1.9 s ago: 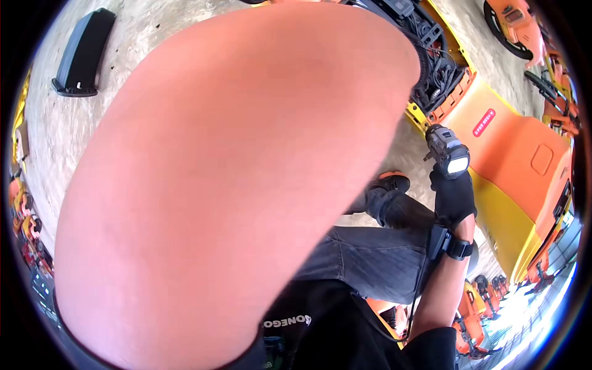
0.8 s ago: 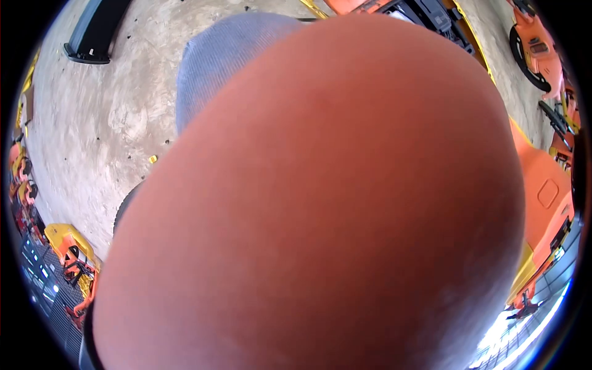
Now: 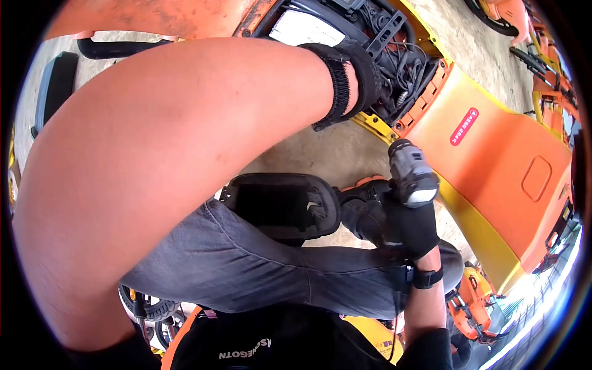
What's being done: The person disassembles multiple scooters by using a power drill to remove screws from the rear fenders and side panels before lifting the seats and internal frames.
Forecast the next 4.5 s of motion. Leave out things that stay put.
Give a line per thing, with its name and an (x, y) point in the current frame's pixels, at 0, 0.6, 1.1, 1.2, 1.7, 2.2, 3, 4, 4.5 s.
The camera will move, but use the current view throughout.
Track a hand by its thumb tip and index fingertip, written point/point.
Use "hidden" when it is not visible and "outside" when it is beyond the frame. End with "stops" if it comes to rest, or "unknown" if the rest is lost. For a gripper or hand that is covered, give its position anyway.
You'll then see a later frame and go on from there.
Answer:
grey cordless power drill: (413, 176) (408, 177) (403, 174) (406, 173) (408, 179) (432, 194) (482, 213) (449, 210) (491, 283)
left hand: (353, 79)/(361, 78) (288, 144)/(296, 143) (247, 174)/(257, 170) (247, 175)/(257, 170) (254, 167)/(266, 161) (360, 108)/(374, 95) (404, 132)/(407, 131) (361, 153)/(371, 143) (545, 186)/(564, 178)
right hand: (387, 196)/(390, 184) (366, 192)/(366, 184) (354, 181)/(364, 164) (354, 184)/(364, 171) (368, 190)/(368, 182) (387, 213)/(394, 192) (445, 223)/(457, 196) (432, 237)/(441, 213) (471, 299)/(505, 268)

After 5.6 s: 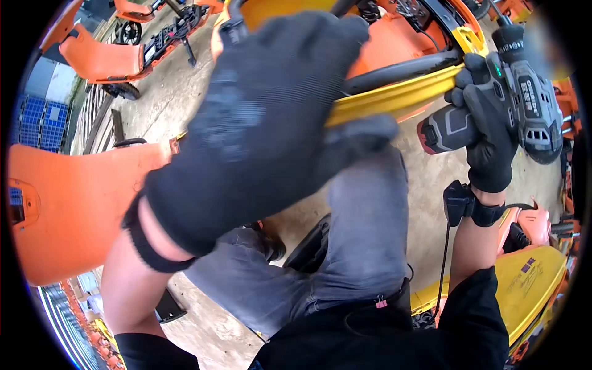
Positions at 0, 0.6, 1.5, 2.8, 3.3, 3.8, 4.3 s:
grey cordless power drill: (525, 106) (505, 102) (431, 88) (426, 83) (435, 81) (446, 91) (435, 47)
small metal screw: hidden hidden hidden (389, 46) (390, 47) (395, 49) outside
left hand: (366, 118)/(374, 36) (362, 59)/(313, 37) (302, 23)/(275, 22) (306, 22)/(277, 23) (309, 22)/(278, 22) (311, 22)/(276, 21) (302, 22)/outside
right hand: (467, 95)/(482, 56) (467, 94)/(464, 63) (413, 99)/(407, 86) (417, 99)/(415, 83) (421, 97)/(415, 88) (429, 107)/(420, 94) (411, 69)/(380, 54)

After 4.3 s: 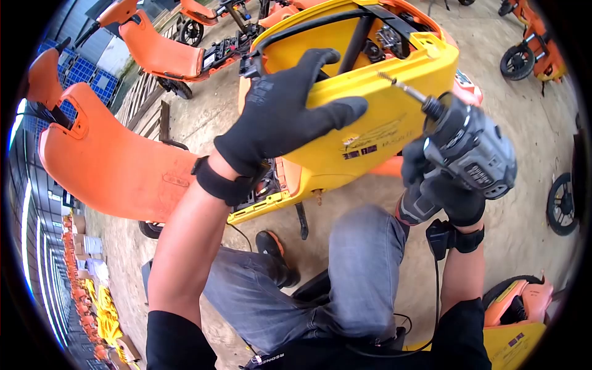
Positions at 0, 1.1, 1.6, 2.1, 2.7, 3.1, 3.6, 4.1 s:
grey cordless power drill: (465, 154) (445, 127) (441, 110) (435, 137) (431, 117) (448, 77) (477, 144) (465, 186)
small metal screw: (386, 77) (331, 55) hidden hidden hidden hidden hidden hidden
left hand: (351, 107)/(332, 61) (262, 46)/(280, 35) (211, 70)/(220, 81) (273, 232)/(275, 233) (242, 188)/(243, 189) (296, 130)/(278, 111) (318, 64)/(291, 58) (314, 51)/(283, 54)
right hand: (435, 178)/(416, 147) (396, 140)/(391, 96) (393, 128)/(379, 87) (435, 117)/(416, 91) (433, 89)/(396, 78) (412, 114)/(408, 85) (432, 144)/(427, 120) (452, 192)/(445, 186)

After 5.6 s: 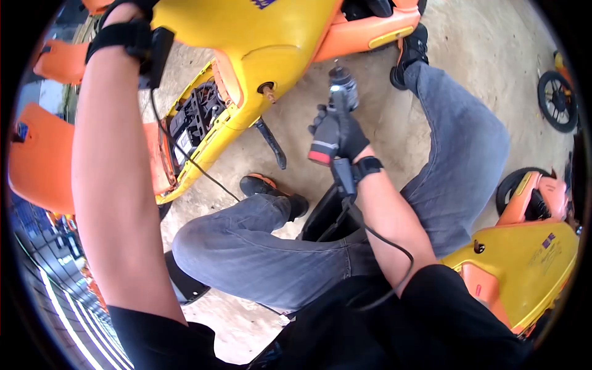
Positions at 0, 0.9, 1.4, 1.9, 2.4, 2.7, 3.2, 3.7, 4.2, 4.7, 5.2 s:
grey cordless power drill: hidden (314, 94) (328, 96) (316, 103) stops

